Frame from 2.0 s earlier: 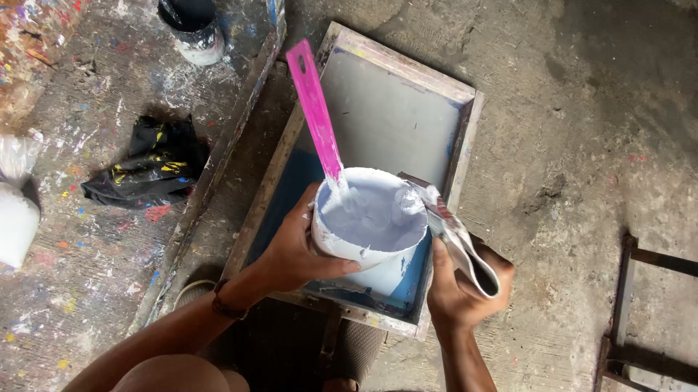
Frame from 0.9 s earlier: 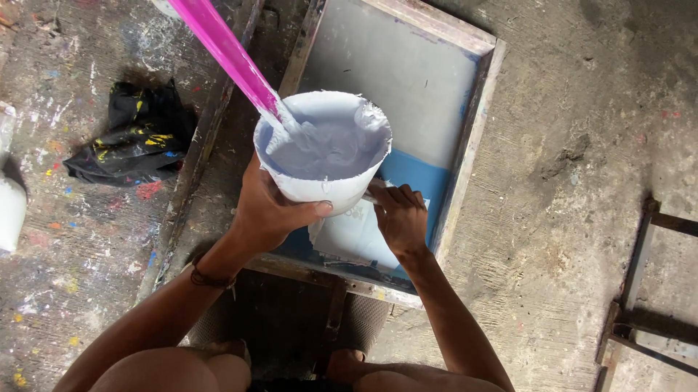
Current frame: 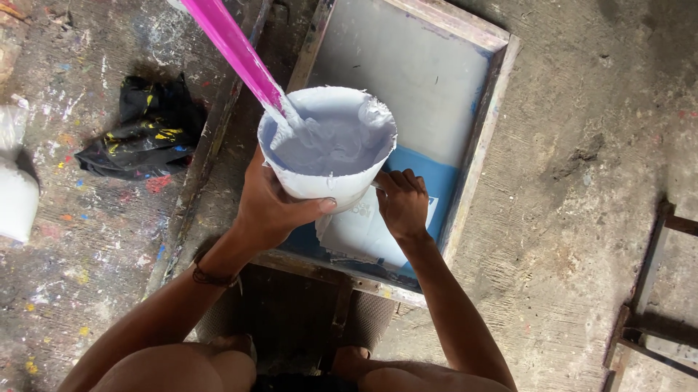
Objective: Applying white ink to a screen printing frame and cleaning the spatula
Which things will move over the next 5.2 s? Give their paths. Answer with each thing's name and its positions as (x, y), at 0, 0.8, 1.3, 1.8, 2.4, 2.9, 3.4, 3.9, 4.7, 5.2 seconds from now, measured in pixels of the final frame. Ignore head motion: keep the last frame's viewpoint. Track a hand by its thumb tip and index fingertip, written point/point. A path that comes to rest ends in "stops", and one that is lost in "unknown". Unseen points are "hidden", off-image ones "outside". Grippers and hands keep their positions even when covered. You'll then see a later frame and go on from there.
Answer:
white ink cup with pink spatula: (327, 148) (338, 161) (373, 189) (381, 201) (376, 178) (364, 154) (351, 146) (357, 126) (375, 96) (382, 127)
metal squeegee with red blade: (381, 183) (486, 190) (505, 220) (486, 202) (493, 173) (464, 183) (462, 184) (495, 146) (490, 139) (601, 129)
left hand: (335, 211)/(302, 128) (342, 218)/(306, 125) (359, 248)/(351, 160) (358, 262)/(354, 163) (364, 236)/(349, 141) (364, 208)/(339, 129) (355, 197)/(329, 125) (359, 186)/(333, 116) (398, 156)/(335, 83) (387, 195)/(344, 114)
right hand: (382, 181)/(374, 182) (475, 210)/(517, 194) (490, 226)/(536, 238) (481, 206)/(503, 210) (549, 211)/(525, 173) (499, 203)/(472, 184) (500, 193)/(476, 188) (476, 174)/(521, 153) (461, 169)/(517, 175) (576, 164)/outside

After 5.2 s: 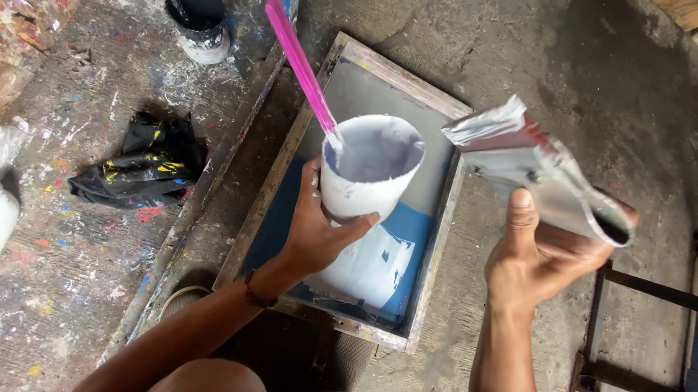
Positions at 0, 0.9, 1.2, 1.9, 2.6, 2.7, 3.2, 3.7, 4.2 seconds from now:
white ink cup with pink spatula: (370, 168) (368, 165) (368, 155) (370, 164) (371, 190) (367, 187) (306, 164) (308, 168) (314, 170)
metal squeegee with red blade: (534, 174) (515, 200) (434, 238) (519, 185) (491, 220) (468, 216) (433, 243) (368, 287) (377, 297)
left hand: (373, 225)/(338, 155) (370, 221)/(335, 144) (375, 211)/(337, 137) (373, 217)/(337, 145) (364, 239)/(340, 167) (362, 240)/(341, 168) (326, 211)/(282, 151) (329, 211)/(294, 157) (323, 216)/(291, 159)
right hand: (520, 200)/(617, 198) (520, 207)/(561, 204) (469, 247)/(473, 246) (522, 190)/(580, 155) (518, 213)/(511, 171) (493, 214)/(502, 232) (430, 246)/(440, 238) (363, 316)/(360, 301) (363, 223)/(352, 218)

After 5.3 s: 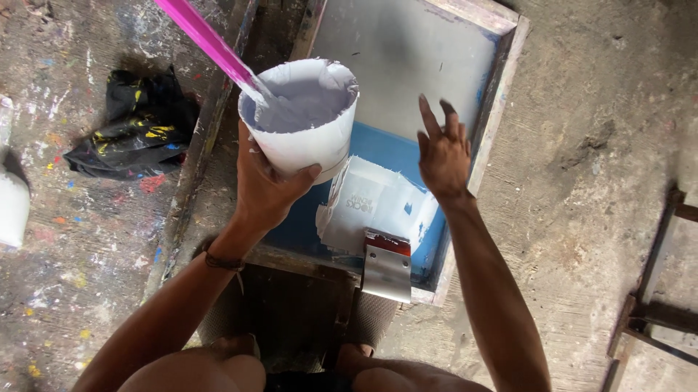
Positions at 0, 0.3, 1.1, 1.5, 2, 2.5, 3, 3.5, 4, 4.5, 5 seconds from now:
white ink cup with pink spatula: (301, 119) (305, 118) (307, 112) (305, 111) (306, 106) (307, 105) (311, 104) (312, 106) (311, 106) (308, 106) (300, 108)
metal squeegee with red blade: (387, 266) (378, 269) (386, 256) (401, 241) (383, 186) (351, 165) (343, 176) (327, 194) (320, 203) (320, 213) (429, 196)
left hand: (330, 170)/(287, 110) (335, 169)/(293, 109) (322, 169)/(278, 97) (325, 167)/(275, 96) (337, 164)/(291, 95) (331, 162)/(281, 94) (328, 165)/(279, 98) (326, 167)/(278, 98) (324, 166)/(275, 98) (323, 164)/(274, 96) (321, 166)/(271, 88)
right hand: (416, 135)/(413, 105) (386, 299)/(379, 253) (392, 263)/(393, 254) (405, 250)/(404, 239) (392, 197)/(394, 188) (354, 157)/(358, 158) (351, 163)/(364, 169) (342, 186)/(355, 188) (338, 205)/(351, 208) (343, 218)/(352, 215) (447, 213)/(453, 208)

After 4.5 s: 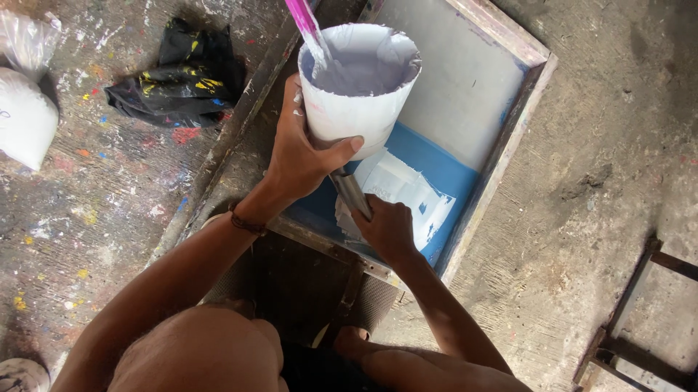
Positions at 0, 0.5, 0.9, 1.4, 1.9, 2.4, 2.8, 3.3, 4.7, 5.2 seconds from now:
white ink cup with pink spatula: (357, 88) (350, 89) (391, 113) (399, 126) (392, 134) (384, 142) (390, 135) (389, 131) (383, 147) (408, 170)
metal squeegee with red blade: (350, 193) (465, 188) (582, 181) (521, 174) (542, 162) (599, 177) (554, 189) (521, 178) (544, 170) (523, 148)
left hand: (359, 148)/(327, 73) (360, 147)/(325, 65) (383, 186)/(359, 90) (384, 193)/(367, 91) (371, 197)/(357, 97) (362, 203)/(353, 108) (368, 197)/(357, 105) (375, 193)/(357, 100) (360, 206)/(352, 111) (381, 222)/(379, 131)
right hand: (354, 209)/(363, 208) (460, 217)/(467, 213) (537, 190)/(615, 197) (503, 184)/(543, 186) (518, 174)/(546, 165) (577, 196)/outside (529, 198)/(624, 226) (507, 185)/(577, 194) (553, 175)/(597, 115) (549, 147)/(557, 113)

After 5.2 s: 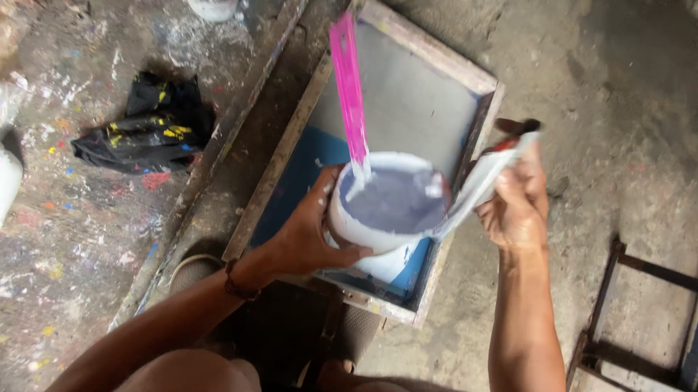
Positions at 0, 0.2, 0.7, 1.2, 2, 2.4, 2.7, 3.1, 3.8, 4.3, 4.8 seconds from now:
white ink cup with pink spatula: (387, 204) (358, 163) (333, 136) (331, 138) (330, 136) (328, 137) (325, 135) (325, 135) (330, 138) (325, 135) (337, 155)
metal squeegee with red blade: (486, 176) (461, 197) (343, 217) (353, 203) (367, 182) (369, 181) (370, 179) (356, 201) (314, 257) (349, 246) (499, 200)
left hand: (367, 254)/(358, 169) (348, 219)/(334, 143) (334, 205)/(305, 118) (333, 202)/(301, 121) (331, 202)/(299, 121) (330, 201)/(300, 121) (329, 202)/(295, 121) (325, 196)/(290, 115) (329, 197)/(296, 117) (323, 195)/(288, 112) (327, 216)/(304, 125)
right hand: (508, 175)/(511, 145) (478, 196)/(483, 164) (349, 224)/(348, 214) (353, 194)/(349, 198) (346, 187)/(352, 205) (353, 177)/(361, 195) (368, 175)/(366, 181) (348, 197)/(347, 191) (325, 275)/(320, 256) (364, 254)/(366, 237) (481, 233)/(526, 206)

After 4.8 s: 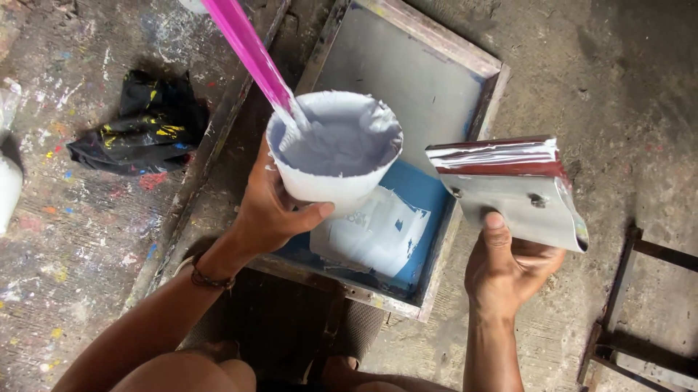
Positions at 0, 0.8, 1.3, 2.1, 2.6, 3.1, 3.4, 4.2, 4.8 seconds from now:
white ink cup with pink spatula: (334, 150) (355, 165) (327, 142) (318, 136) (315, 140) (309, 134) stops
metal squeegee with red blade: (509, 192) (464, 191) (390, 238) (385, 247) (413, 207) (408, 207) (417, 207) (359, 194) (369, 183)
left hand: (326, 214)/(298, 120) (336, 227)/(314, 133) (319, 211)/(295, 125) (316, 205)/(291, 131) (315, 206)/(289, 134) (310, 201)/(284, 132) (308, 197)/(280, 132) stops
right hand: (490, 227)/(540, 198) (446, 200)/(482, 202) (400, 251)/(400, 242) (392, 258)/(387, 252) (426, 215)/(422, 210) (421, 223)/(422, 212) (423, 216)/(426, 203) (366, 204)/(363, 188) (377, 191)/(375, 179)

